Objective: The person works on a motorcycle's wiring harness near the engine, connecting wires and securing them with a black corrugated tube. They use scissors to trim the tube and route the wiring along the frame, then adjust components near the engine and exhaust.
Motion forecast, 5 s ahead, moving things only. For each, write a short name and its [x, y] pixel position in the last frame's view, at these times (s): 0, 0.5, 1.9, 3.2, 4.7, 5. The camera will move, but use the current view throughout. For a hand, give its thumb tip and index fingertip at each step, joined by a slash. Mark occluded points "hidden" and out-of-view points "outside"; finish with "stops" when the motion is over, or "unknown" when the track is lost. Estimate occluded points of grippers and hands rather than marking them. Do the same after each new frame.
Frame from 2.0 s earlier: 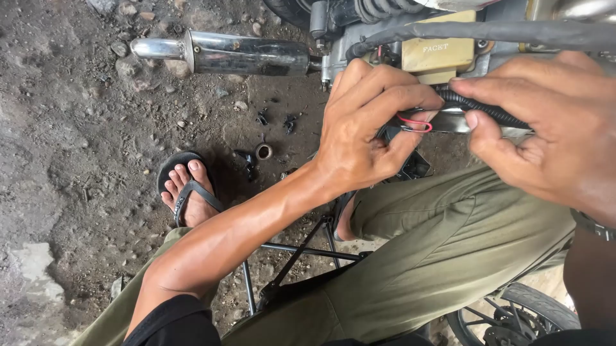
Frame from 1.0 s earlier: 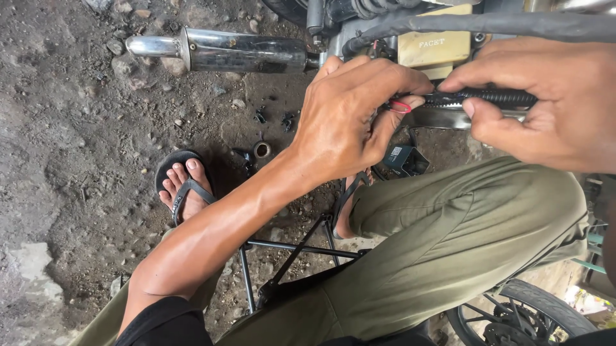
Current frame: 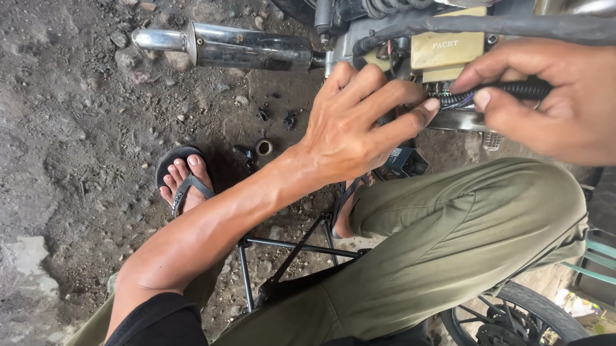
black corrugated tube: [510, 89] [447, 104] [480, 113] [458, 111] [474, 107] [476, 110]
bundle of red and black wires: [425, 98] [405, 137] [402, 123] stops
left hand: [419, 105]/[429, 103] [404, 109]/[398, 129] [412, 101]/[407, 111] [425, 108]/[421, 101] stops
right hand: [479, 95]/[458, 86] [461, 95]/[463, 96] [486, 123]/[436, 98] [477, 124]/[441, 102] [456, 103]/[467, 88] [456, 103]/[473, 90]

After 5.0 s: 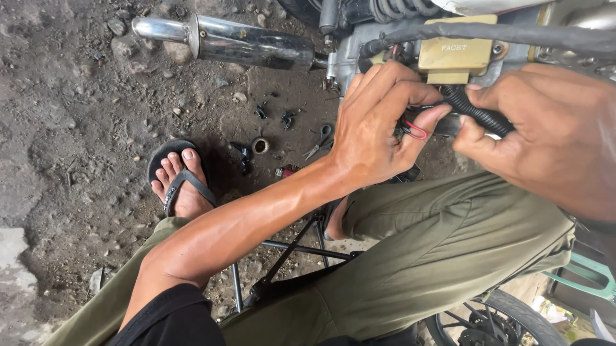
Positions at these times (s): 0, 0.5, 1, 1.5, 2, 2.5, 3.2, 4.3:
black corrugated tube: [483, 116] [481, 117] [460, 111] [486, 104] [495, 102] [495, 104] stops
bundle of red and black wires: [414, 126] [409, 126] [410, 124] [410, 115] [417, 125] [417, 114] [417, 107] [410, 117]
left hand: [442, 108]/[431, 104] [434, 104]/[431, 93] [430, 107]/[436, 99] [431, 121]/[442, 92] [437, 105]/[438, 98] [433, 112]/[433, 97] [442, 96]/[452, 85] [420, 104]/[444, 98]
right hand: [465, 108]/[482, 97] [457, 110]/[489, 105] [464, 108]/[501, 127] [485, 118]/[465, 85] [495, 110]/[468, 84] [472, 112]/[468, 85] [469, 118]/[472, 58] [470, 111]/[472, 93]

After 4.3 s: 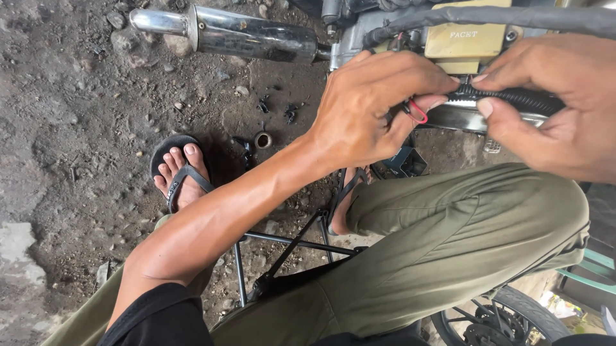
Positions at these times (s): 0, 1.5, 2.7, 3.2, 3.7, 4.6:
black corrugated tube: [510, 98] [509, 101] [496, 97] [493, 91] [507, 93] [522, 96]
bundle of red and black wires: [415, 110] [426, 132] hidden [418, 119] [427, 111] [443, 95]
left hand: [425, 96]/[452, 89] [434, 94]/[449, 93] [447, 86]/[458, 82] [448, 83]/[452, 87] [459, 88]/[455, 90] [463, 89]/[472, 83]
right hand: [479, 103]/[482, 84] [480, 100]/[482, 86] [472, 98]/[474, 78] [479, 98]/[473, 79] [490, 109]/[477, 70] [492, 110]/[486, 88]

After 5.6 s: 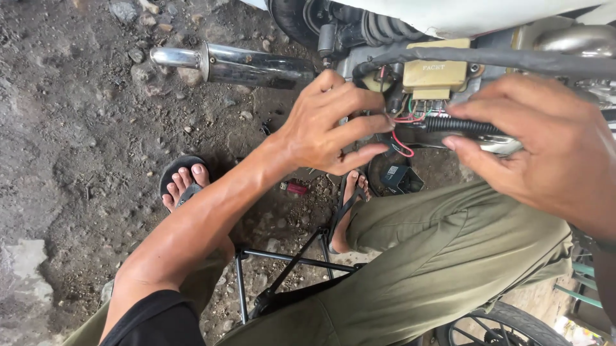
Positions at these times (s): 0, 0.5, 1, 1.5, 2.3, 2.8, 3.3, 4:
black corrugated tube: [467, 126] [441, 128] [454, 129] [449, 128] [427, 129] [481, 132] [609, 141] [471, 99]
bundle of red and black wires: [404, 132] [421, 130] [425, 126] [423, 121] [414, 120] [426, 115] [395, 109] [395, 109]
left hand: [386, 149]/[388, 124] [405, 138]/[406, 126] [421, 126]/[411, 121] [422, 133]/[412, 118] [394, 121]/[404, 119] [415, 125]/[418, 110] outside [554, 158]/[570, 133]
right hand: [445, 139]/[451, 111] [452, 135]/[455, 121] [456, 134]/[455, 116] [445, 138]/[451, 119] [444, 133]/[439, 125] [459, 118]/[450, 113] outside [611, 96]/[605, 133]

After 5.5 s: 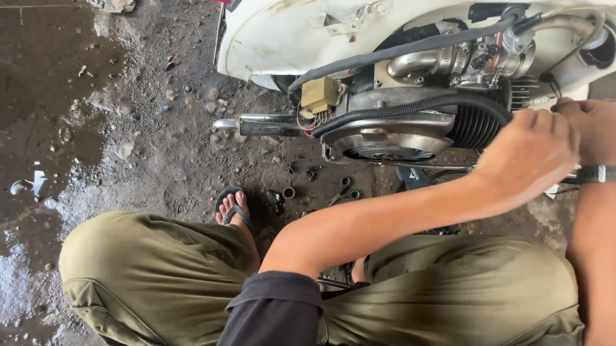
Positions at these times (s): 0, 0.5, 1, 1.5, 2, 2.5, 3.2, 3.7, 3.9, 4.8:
black corrugated tube: [419, 106] [369, 117] [464, 131] [379, 128] [406, 132] [319, 136] [323, 134] [317, 141] stops
bundle of red and black wires: [308, 125] [308, 125] [308, 125] [308, 125] [318, 133] [324, 132] [317, 132] [330, 138] [326, 138] [320, 136]
left hand: [551, 136]/[548, 140] [460, 111]/[451, 109] [449, 143]/[419, 125] [258, 123]/[274, 134] [312, 137]/[318, 147] [320, 134]/[328, 136] [313, 136]/[321, 144] [325, 142]/[333, 139] [323, 141]/[328, 144] [316, 139]/[322, 141]
right hand: [563, 100]/[576, 133] [492, 165]/[502, 131] [519, 139]/[511, 129] [408, 154]/[413, 121] [330, 139]/[323, 127] [311, 139]/[314, 132] [316, 143]/[313, 129] [317, 143]/[320, 140] [322, 142]/[322, 144] [321, 139]/[317, 133]

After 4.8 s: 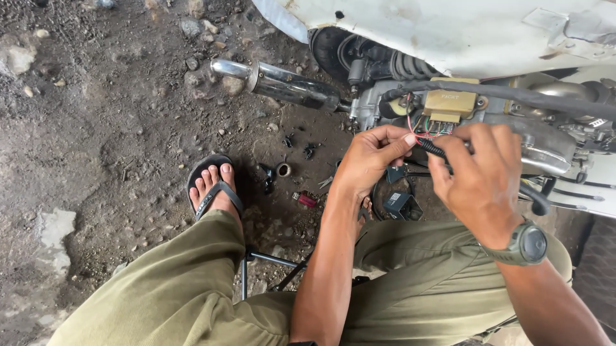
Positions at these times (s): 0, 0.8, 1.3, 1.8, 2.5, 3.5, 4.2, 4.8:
bundle of red and black wires: [415, 136] [411, 133] [411, 134] [410, 134] [410, 135] [414, 129] [410, 126] [411, 123]
left hand: [413, 140]/[414, 142] [410, 136]/[414, 136] [407, 138]/[411, 138] [407, 133]/[412, 135] [401, 134]/[413, 137] [408, 127]/[407, 133] [402, 124]/[409, 129] [400, 115]/[404, 134]
right hand: [434, 148]/[440, 142] [425, 146]/[431, 139] [419, 145]/[428, 141] [419, 147]/[426, 148] [426, 149]/[442, 147] [424, 148]/[435, 143] [419, 139]/[428, 138] [417, 137]/[428, 135]

